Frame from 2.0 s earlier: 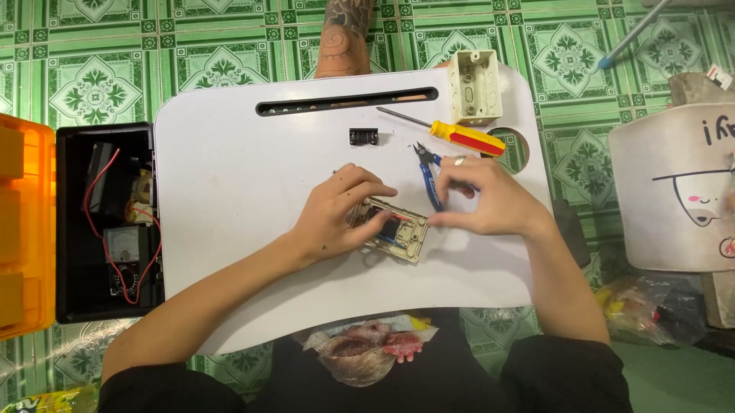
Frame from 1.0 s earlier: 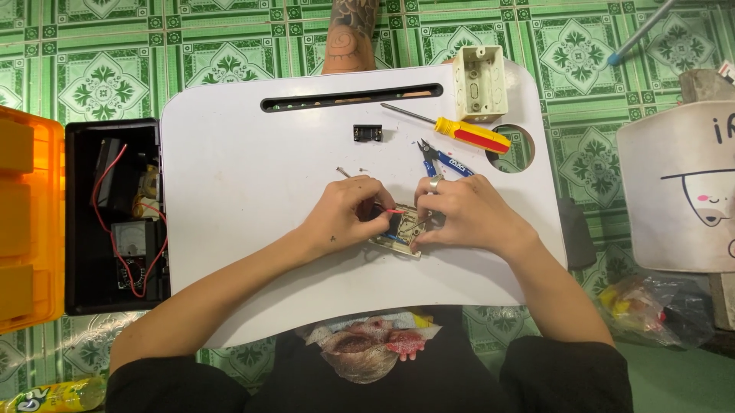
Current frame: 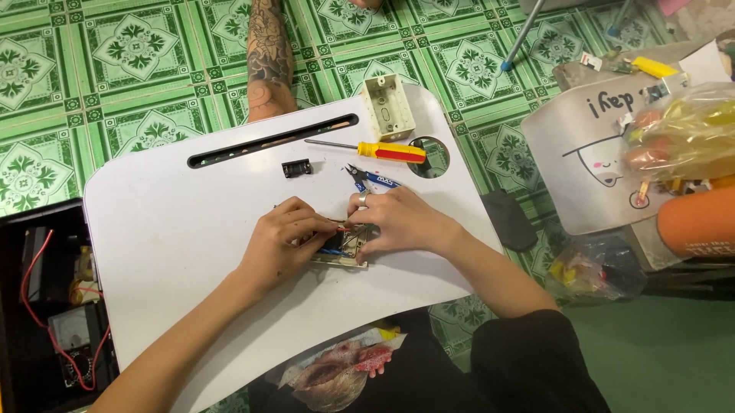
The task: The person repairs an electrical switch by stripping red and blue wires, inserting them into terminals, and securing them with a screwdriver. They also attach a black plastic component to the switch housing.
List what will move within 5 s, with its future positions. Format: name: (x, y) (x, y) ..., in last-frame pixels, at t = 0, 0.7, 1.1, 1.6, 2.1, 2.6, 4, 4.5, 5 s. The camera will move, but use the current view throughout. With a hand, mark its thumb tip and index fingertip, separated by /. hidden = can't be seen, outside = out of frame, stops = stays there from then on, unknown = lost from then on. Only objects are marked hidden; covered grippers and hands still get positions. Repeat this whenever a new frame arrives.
cream switch housing with red and blue wires: (338, 243) (336, 244) (335, 240) (320, 241) (313, 234) (310, 231) (310, 231) (301, 244) (301, 245)
small green-handled screwdriver: hidden hidden (364, 230) (379, 184) (368, 172) (364, 184) (358, 191) (332, 216) (329, 222)
left hand: (329, 231)/(335, 229) (329, 231)/(335, 224) (330, 236)/(328, 228) (314, 235)/(312, 232) (304, 235)/(303, 228) (299, 230)/(294, 226) (298, 222)/(300, 220) (289, 226)/(294, 225) (292, 229)/(296, 230)
right hand: (359, 262)/(349, 228) (364, 271)/(350, 226) (369, 256)/(340, 222) (356, 220)/(347, 190) (360, 174)/(355, 174) (357, 185)/(353, 181) (350, 192)/(352, 191) (329, 218)/(328, 219) (326, 225)/(327, 225)

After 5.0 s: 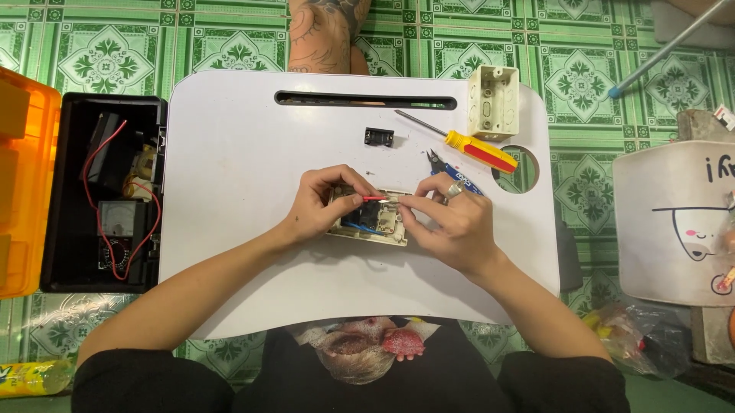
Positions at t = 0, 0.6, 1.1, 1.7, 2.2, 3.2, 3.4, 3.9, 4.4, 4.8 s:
cream switch housing with red and blue wires: (370, 216) (372, 215) (372, 213) (380, 208) (382, 206) (377, 208) (378, 208) (378, 216) stops
small green-handled screwdriver: (407, 202) (404, 200) (411, 196) (407, 205) (407, 205) (409, 205) (421, 199) (417, 199) (407, 200) (408, 201)
left hand: (366, 197)/(368, 199) (369, 198)/(375, 198) (368, 195)/(375, 194) (375, 195)/(386, 193) (375, 191)/(387, 191) (376, 194)/(384, 187) (372, 193)/(382, 188) (374, 197)/(381, 193) stops
right hand: (402, 204)/(404, 205) (404, 202)/(404, 203) (409, 199)/(412, 199) (407, 210)/(403, 211) (404, 206)/(397, 205) (411, 208)/(401, 208) (426, 201)/(413, 200) (416, 199)/(418, 199) (408, 202)/(407, 203) (405, 203)/(406, 204)

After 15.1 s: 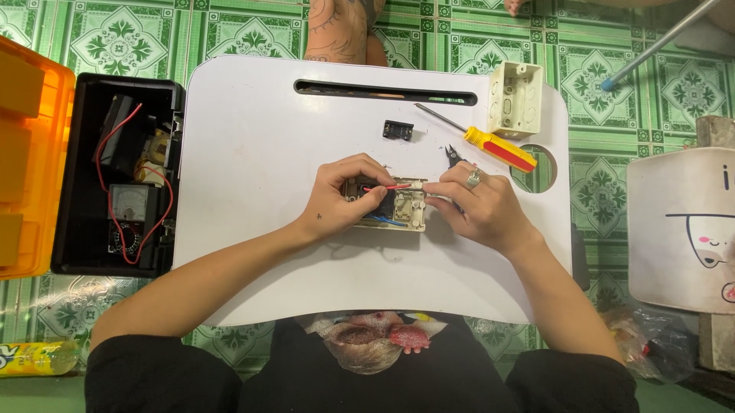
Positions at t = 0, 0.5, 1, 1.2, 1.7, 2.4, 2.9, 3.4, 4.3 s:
small green-handled screwdriver: (430, 192) (428, 191) (429, 191) (429, 192) (436, 194) (430, 196) (431, 201) (436, 205) (438, 205)

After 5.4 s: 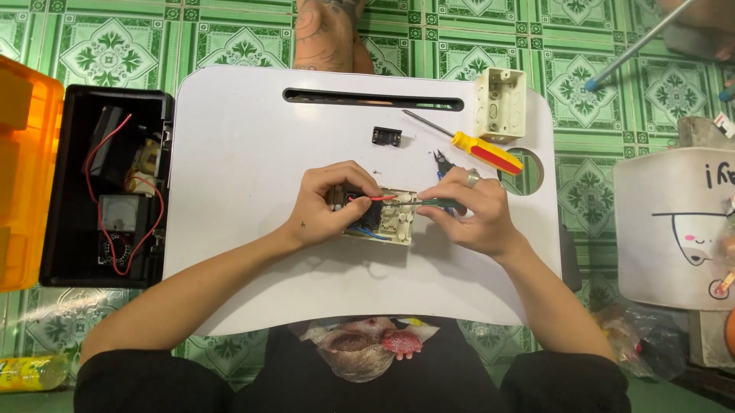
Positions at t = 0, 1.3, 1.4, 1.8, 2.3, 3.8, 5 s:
left hand: (370, 197)/(376, 198) (373, 204)/(377, 203) (375, 205)/(380, 205) (374, 199)/(379, 200) (374, 204)/(379, 206) (376, 202)/(383, 207) (382, 207)/(385, 211)
right hand: (418, 207)/(421, 198) (416, 213)/(414, 208) (415, 213)/(415, 209) (411, 214)/(413, 199) (422, 215)/(420, 212) (416, 212)/(416, 212) (413, 221)/(414, 213)

